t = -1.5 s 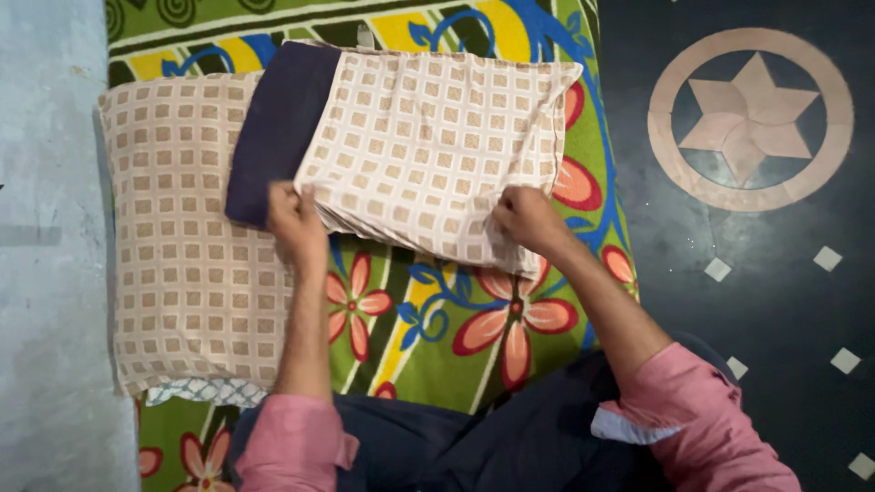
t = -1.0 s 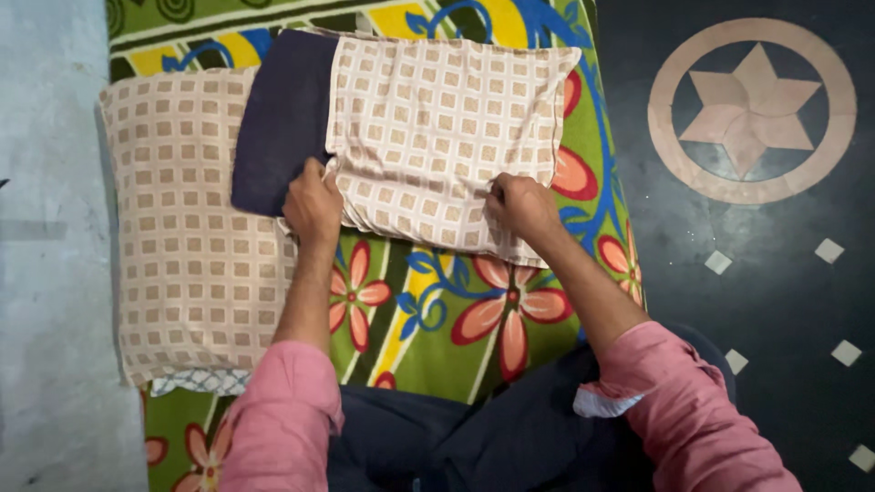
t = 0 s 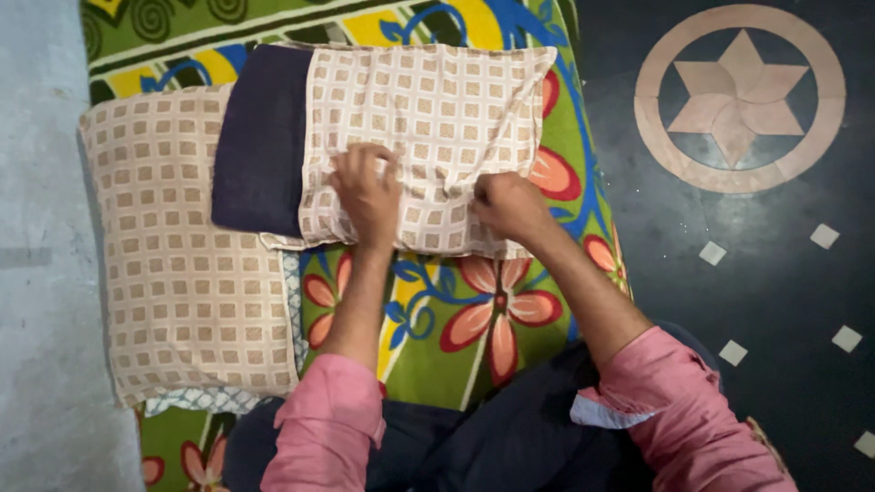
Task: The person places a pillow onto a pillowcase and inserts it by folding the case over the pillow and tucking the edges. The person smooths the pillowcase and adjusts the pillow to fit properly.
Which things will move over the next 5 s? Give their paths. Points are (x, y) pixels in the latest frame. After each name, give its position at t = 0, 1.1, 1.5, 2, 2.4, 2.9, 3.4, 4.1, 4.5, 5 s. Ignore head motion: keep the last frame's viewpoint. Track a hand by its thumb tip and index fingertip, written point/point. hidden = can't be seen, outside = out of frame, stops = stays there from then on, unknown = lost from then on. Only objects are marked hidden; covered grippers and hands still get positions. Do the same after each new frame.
beige checked pillowcase: (424, 146) (427, 146) (418, 152) (422, 154) (390, 135) (392, 182) (417, 217) (335, 90) (463, 169) (466, 182)
navy blue pillow: (262, 139) (258, 137) (253, 144) (254, 144) (204, 149) outside (94, 80) outside (310, 109) (317, 107)
left hand: (394, 164)/(385, 163) (328, 245)/(319, 235) (330, 246)/(330, 238) (336, 250)/(341, 240) (294, 220)/(302, 213) (158, 59)/(141, 54) (277, 148)/(237, 83) outside (321, 222)/(315, 222) (343, 207)/(325, 202)
right hand: (477, 211)/(484, 206) (478, 264)/(466, 251) (480, 275)/(467, 260) (473, 269)/(460, 256) (494, 208)/(481, 203) (526, 42)/(504, 38) (515, 177)/(523, 150) (511, 133)/(503, 126) (486, 283)/(480, 272) (507, 228)/(517, 218)

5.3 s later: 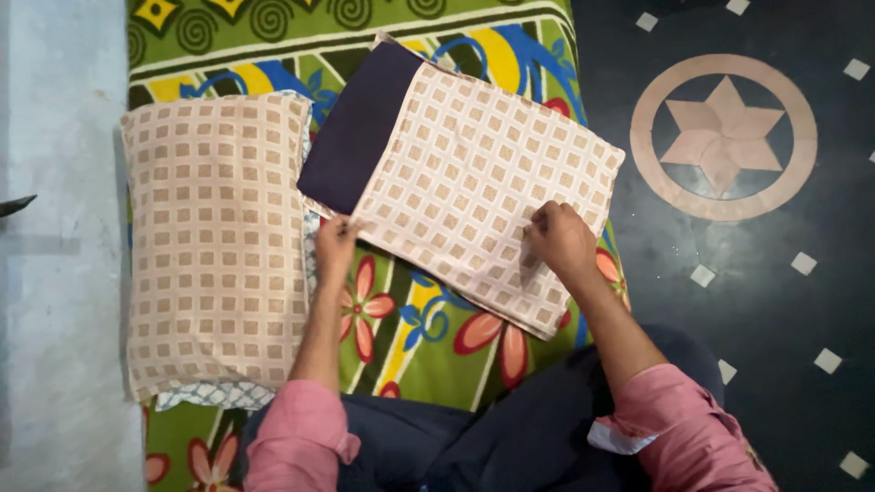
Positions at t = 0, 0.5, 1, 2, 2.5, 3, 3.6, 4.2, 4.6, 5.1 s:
beige checked pillowcase: (485, 194) (467, 190) (457, 194) (456, 193) (453, 188) (459, 191) (421, 227) (423, 236) (428, 237) (422, 232)
navy blue pillow: (360, 128) (350, 123) (345, 135) (346, 136) (346, 137) (353, 136) (343, 132) (342, 138) (339, 142) (347, 143)
left hand: (357, 221)/(354, 219) (333, 213)/(325, 208) (446, 282)/(439, 290) (454, 293)/(445, 301) (421, 286)/(419, 286) (478, 295)/(462, 281) (395, 342)/(379, 317) (369, 316)/(364, 310) (370, 295)/(340, 283) (513, 226)/(509, 204)
right hand: (530, 229)/(539, 221) (522, 234)/(533, 223) (544, 219)/(559, 219) (522, 225)/(543, 225) (510, 252)/(528, 244) (510, 238)/(532, 219) (485, 295)/(499, 292) (526, 212)/(534, 211) (538, 218)/(537, 218) (536, 235)/(539, 232)

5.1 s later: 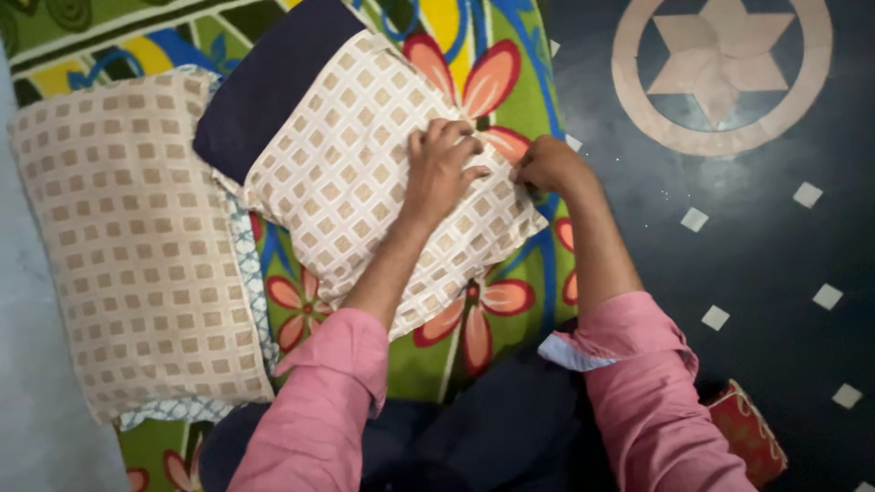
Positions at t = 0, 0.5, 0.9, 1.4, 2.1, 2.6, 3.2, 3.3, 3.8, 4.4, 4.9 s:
navy blue pillow: (273, 82) (278, 79) (273, 82) (276, 84) (285, 85) (275, 84) (280, 91) (283, 90) (288, 91) (283, 98) (267, 99)
left hand: (485, 174)/(479, 148) (480, 146)/(478, 127) (479, 126)/(477, 120) (498, 158)/(490, 151) (484, 134)/(478, 129) (526, 192)/(510, 173) (508, 169)/(501, 166) (505, 169)/(498, 164) (497, 162)/(489, 156) (492, 163)/(484, 154) (475, 216)/(450, 199)
right hand: (519, 176)/(523, 171) (506, 167)/(509, 164) (510, 160)/(516, 154) (519, 183)/(517, 178) (514, 155)/(515, 151) (534, 190)/(547, 190) (532, 181)/(539, 179) (527, 179)/(532, 175) (509, 156)/(514, 152) (514, 172)/(522, 171) (513, 178)/(528, 149)

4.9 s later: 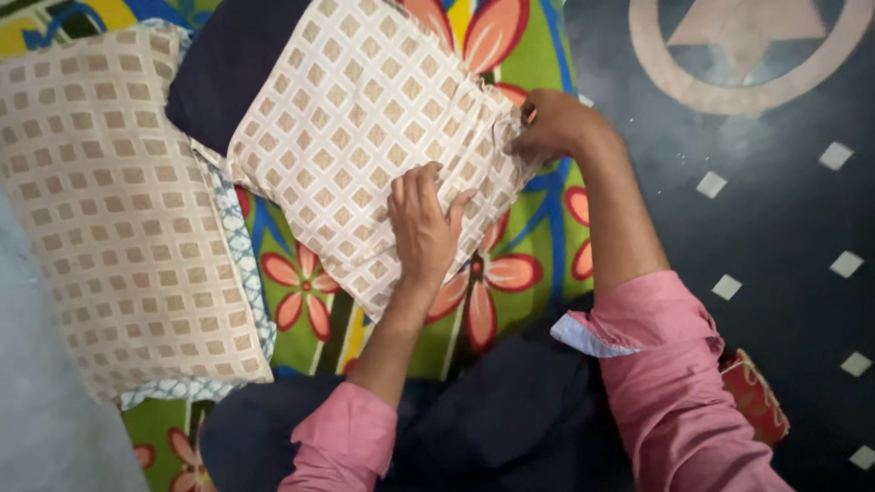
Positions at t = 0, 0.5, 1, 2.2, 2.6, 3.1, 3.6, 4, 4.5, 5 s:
beige checked pillowcase: (376, 148) (376, 141) (382, 143) (394, 137) (384, 135) (384, 142) (374, 144) (388, 133) (383, 141) (387, 143)
navy blue pillow: (232, 68) (235, 64) (237, 65) (237, 35) (216, 28) (212, 68) (204, 66) (228, 49) (206, 75) (216, 83)
left hand: (470, 194)/(443, 176) (422, 153)/(408, 150) (411, 251)/(368, 230) (388, 280)/(383, 278) (345, 255)/(346, 254) (305, 211)/(312, 213) (340, 237)/(339, 247) (379, 259)/(373, 267) (385, 287)/(382, 291) (394, 290)/(382, 288)
right hand: (511, 149)/(527, 116) (510, 156)/(524, 121) (532, 166)/(536, 114) (497, 207)/(498, 200) (509, 173)/(524, 166) (470, 165)/(478, 153) (514, 127)/(523, 118) (532, 123)/(539, 118) (533, 143)/(565, 112) (527, 178)/(538, 147)

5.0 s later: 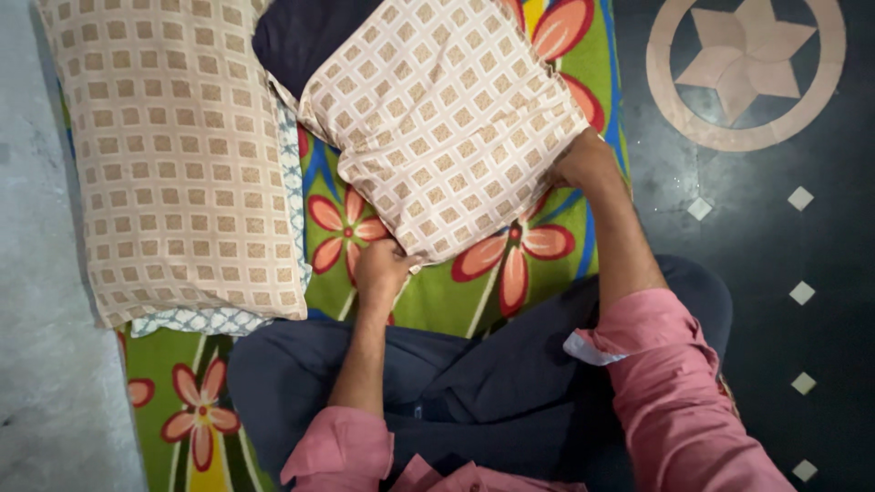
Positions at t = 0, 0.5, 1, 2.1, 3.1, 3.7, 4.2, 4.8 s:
beige checked pillowcase: (440, 123) (439, 123) (439, 115) (456, 114) (483, 76) (450, 29) (468, 17) (475, 25)
navy blue pillow: (309, 36) outside outside outside (319, 13) (366, 165) (386, 164) (384, 162)
left hand: (417, 258)/(405, 256) (324, 151)/(319, 152) (326, 81)/(299, 68) (346, 74)/(298, 24) (316, 76)/(276, 47) (417, 222)/(402, 220) (362, 81)/(342, 36) (356, 34)/(333, 40)
right hand: (554, 175)/(565, 152) (510, 141)/(527, 102) (498, 139)/(508, 97) (499, 136)/(520, 101) (581, 29)/outside (464, 171)/(466, 139) (454, 169)/(500, 135) (459, 163)/(502, 116)

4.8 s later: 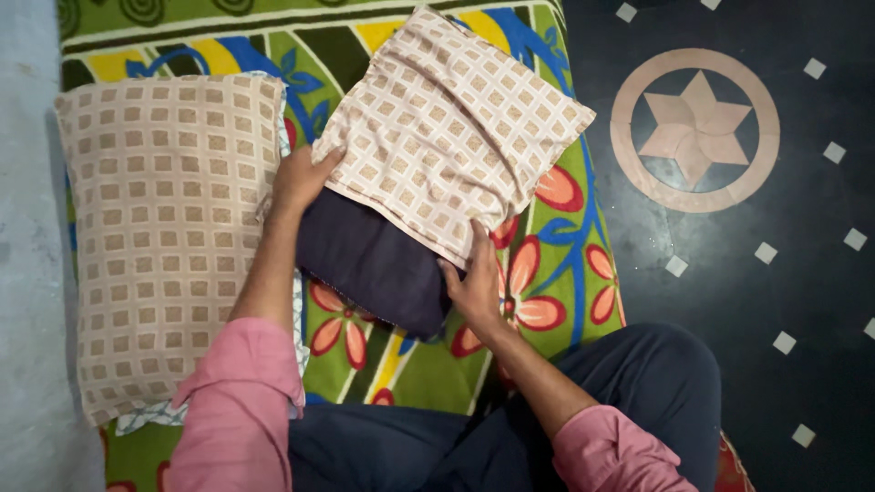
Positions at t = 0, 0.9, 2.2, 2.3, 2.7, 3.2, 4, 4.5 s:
beige checked pillowcase: (448, 139) (417, 105) (420, 120) (423, 131) (421, 134) (407, 118) (409, 119) (418, 125)
navy blue pillow: (372, 262) (433, 244) (442, 258) (444, 267) (435, 266) (444, 241) (451, 239) (451, 253)
left hand: (341, 150)/(320, 155) (385, 229)/(359, 201) (350, 245)/(352, 241) (349, 253)/(350, 251) (348, 248)/(321, 228) (314, 234)/(343, 219) (371, 269)/(383, 274) (367, 291)/(369, 305)
right hand: (444, 260)/(480, 217) (498, 208)/(499, 188) (536, 206)/(535, 206) (536, 215)/(534, 217) (526, 226)/(537, 216) (556, 197)/(530, 176) (419, 244)/(405, 239) (417, 255)/(416, 247)

